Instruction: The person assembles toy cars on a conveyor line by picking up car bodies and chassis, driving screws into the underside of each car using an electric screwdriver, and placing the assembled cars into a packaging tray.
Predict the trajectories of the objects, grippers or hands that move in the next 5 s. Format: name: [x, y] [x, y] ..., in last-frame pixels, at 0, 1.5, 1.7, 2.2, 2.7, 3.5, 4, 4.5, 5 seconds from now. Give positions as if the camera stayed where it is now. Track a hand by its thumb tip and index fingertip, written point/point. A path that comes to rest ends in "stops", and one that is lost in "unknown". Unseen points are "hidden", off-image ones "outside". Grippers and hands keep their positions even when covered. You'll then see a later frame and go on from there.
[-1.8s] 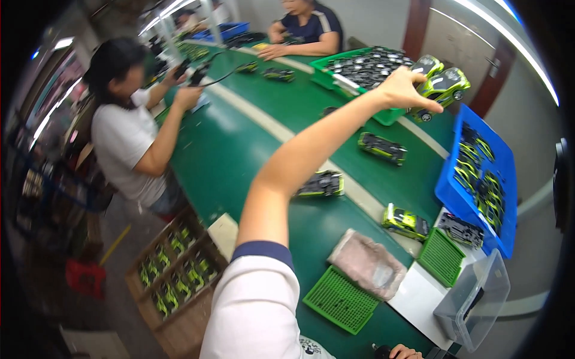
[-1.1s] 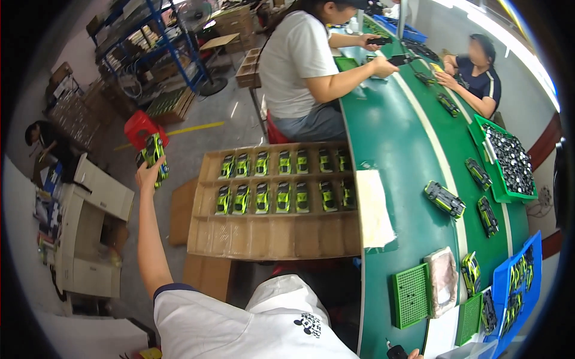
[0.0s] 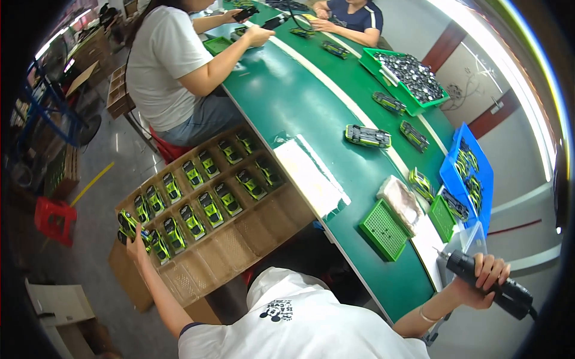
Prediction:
black electric screwdriver: [490, 283] [505, 265] [505, 270] [504, 264] [484, 241] [456, 228] [468, 216] [455, 162] [453, 163]
pair of lime green toy cars: [130, 230] [293, 110] stops
lime green toy car: [414, 136] [414, 136] [414, 136] [422, 156] [409, 208] [408, 204] [405, 202] [402, 199] [400, 199]
left hand: [137, 225]/[132, 232] [356, 107]/[349, 90] [412, 147]/[418, 134] [420, 161]/[419, 150] [398, 212]/[407, 202] [390, 212]/[416, 184] [388, 204]/[403, 187] [389, 204]/[403, 189] [387, 205]/[400, 191]
right hand: [490, 296]/[500, 281] [518, 284]/[525, 259] [517, 292]/[525, 266] [520, 281]/[523, 264] [493, 258]/[492, 222] [451, 241]/[445, 213] [476, 254]/[480, 195] [448, 170]/[439, 152] [442, 173]/[432, 155]

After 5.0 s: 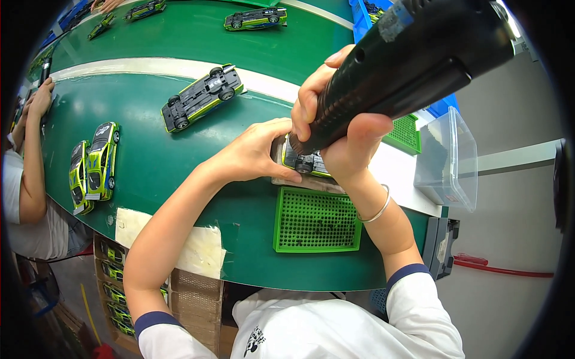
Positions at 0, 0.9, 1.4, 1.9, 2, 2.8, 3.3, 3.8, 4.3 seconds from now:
black electric screwdriver: [400, 67] [444, 211] [473, 217] [472, 148] [471, 143] [467, 136] [461, 146] [520, 212] [518, 195]
lime green toy car: [311, 161] [325, 155] [328, 155] [325, 156] [325, 157] [323, 157] [324, 156] [353, 68] [171, 45]
left hand: [297, 181]/[306, 139] [293, 179]/[305, 124] [295, 176]/[318, 142] unknown
right hand: [387, 135]/[326, 60] [440, 281]/[420, 189] [473, 275]/[472, 173] [474, 192]/[438, 117] [471, 185]/[433, 116] [470, 184]/[427, 113] [479, 195]/[453, 116] [534, 267]/[539, 225] [540, 229]/[539, 202]

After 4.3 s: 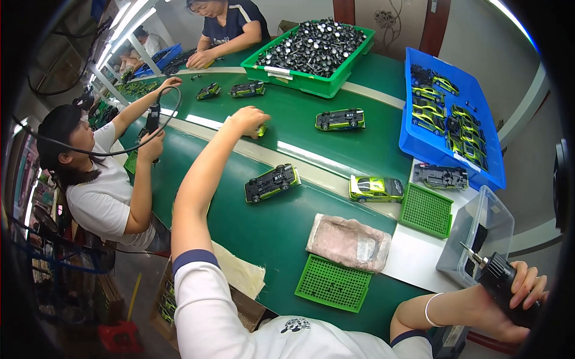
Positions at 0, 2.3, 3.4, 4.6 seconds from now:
black electric screwdriver: [509, 289] hidden [503, 306] [413, 276]
lime green toy car: [254, 129] [226, 346] hidden [234, 351]
lime green toy car: [340, 119] [340, 119] [369, 140] [346, 237]
left hand: [253, 137]/[269, 119] [216, 339]/[198, 342] [354, 160]/[355, 139] [190, 209]/[173, 198]

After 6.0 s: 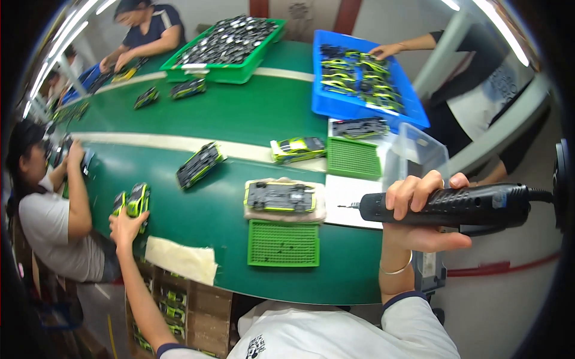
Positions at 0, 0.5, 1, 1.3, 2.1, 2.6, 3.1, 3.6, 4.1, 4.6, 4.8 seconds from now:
black electric screwdriver: [447, 206] [472, 182] [443, 143] [447, 142] [453, 165] [373, 145] [363, 149] [379, 178] [359, 202] [371, 194] [308, 167]
pair of lime green toy cars: [131, 206] [127, 161] [496, 270] [485, 266] hidden hidden hidden hidden hidden hidden hidden
left hand: [146, 216]/[123, 209] [168, 223]/[107, 175] [462, 294]/[492, 268] [466, 291]/[492, 262] [280, 202]/[277, 165] [269, 217]/[275, 184] [269, 217]/[275, 184] [271, 214]/[276, 180] [273, 217]/[275, 174] [263, 217]/[274, 175] [264, 216]/[272, 180]
right hand: [471, 258]/[455, 175] [499, 221]/[491, 157] [458, 150]/[432, 120] [472, 154]/[446, 121] [490, 190]/[464, 135] [364, 170]/[346, 136] [347, 184]/[330, 147] [399, 223]/[366, 153] [360, 244]/[334, 193] [398, 254]/[358, 170] [352, 230]/[296, 123]

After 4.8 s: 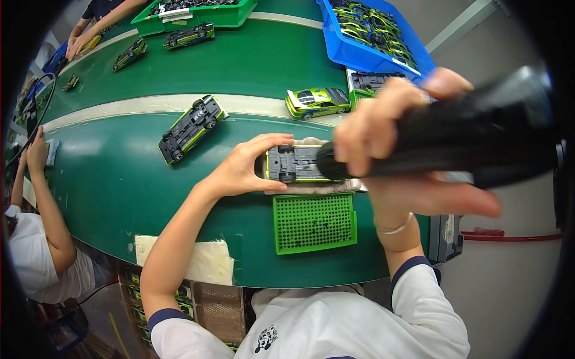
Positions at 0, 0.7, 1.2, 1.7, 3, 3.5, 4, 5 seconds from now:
black electric screwdriver: [440, 139] [348, 82] [418, 93] [515, 172] [491, 127] hidden hidden [512, 138]
lime green toy car: [304, 163] [292, 168] [307, 162] [301, 125] [85, 233] [113, 334] [216, 293] hidden
lime green toy car: [189, 37] [189, 37] [189, 37] [189, 37] [189, 37] [189, 37] [189, 37] [276, 47]
left hand: [285, 189]/[292, 141] [286, 194]/[294, 148] [284, 191]/[282, 146] [283, 177]/[259, 97] [100, 236]/[72, 212] [119, 317]/[92, 305] [199, 280]/[183, 298] [253, 77]/[253, 55]
right hand: [490, 228]/[419, 68] [334, 155]/[280, 88] [452, 205]/[404, 57] [546, 207]/[540, 172] [535, 149]/[522, 138] unknown

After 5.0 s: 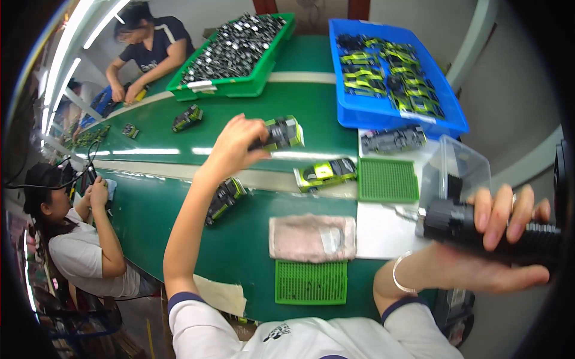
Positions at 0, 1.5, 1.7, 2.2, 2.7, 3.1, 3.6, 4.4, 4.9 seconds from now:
black electric screwdriver: [490, 230] [387, 287] [385, 290] [282, 205] [277, 193] [310, 268] [335, 283] [394, 239] [396, 279]
lime green toy car: [275, 135] [301, 240] [300, 239] [292, 239] [290, 241] [293, 237] [297, 238] stops
left hand: [267, 156]/[263, 139] [284, 252]/[292, 214] [287, 251]/[294, 212] [288, 252]/[293, 216] [287, 254]/[291, 223] [288, 250]/[293, 212] unknown
right hand: [534, 291]/[536, 205] [369, 333]/[364, 261] [395, 355]/[379, 243] [259, 259]/[265, 187] [251, 253]/[262, 194] [308, 320]/[289, 220] [324, 331]/[307, 269] [381, 289]/[368, 207] [409, 335]/[388, 250]

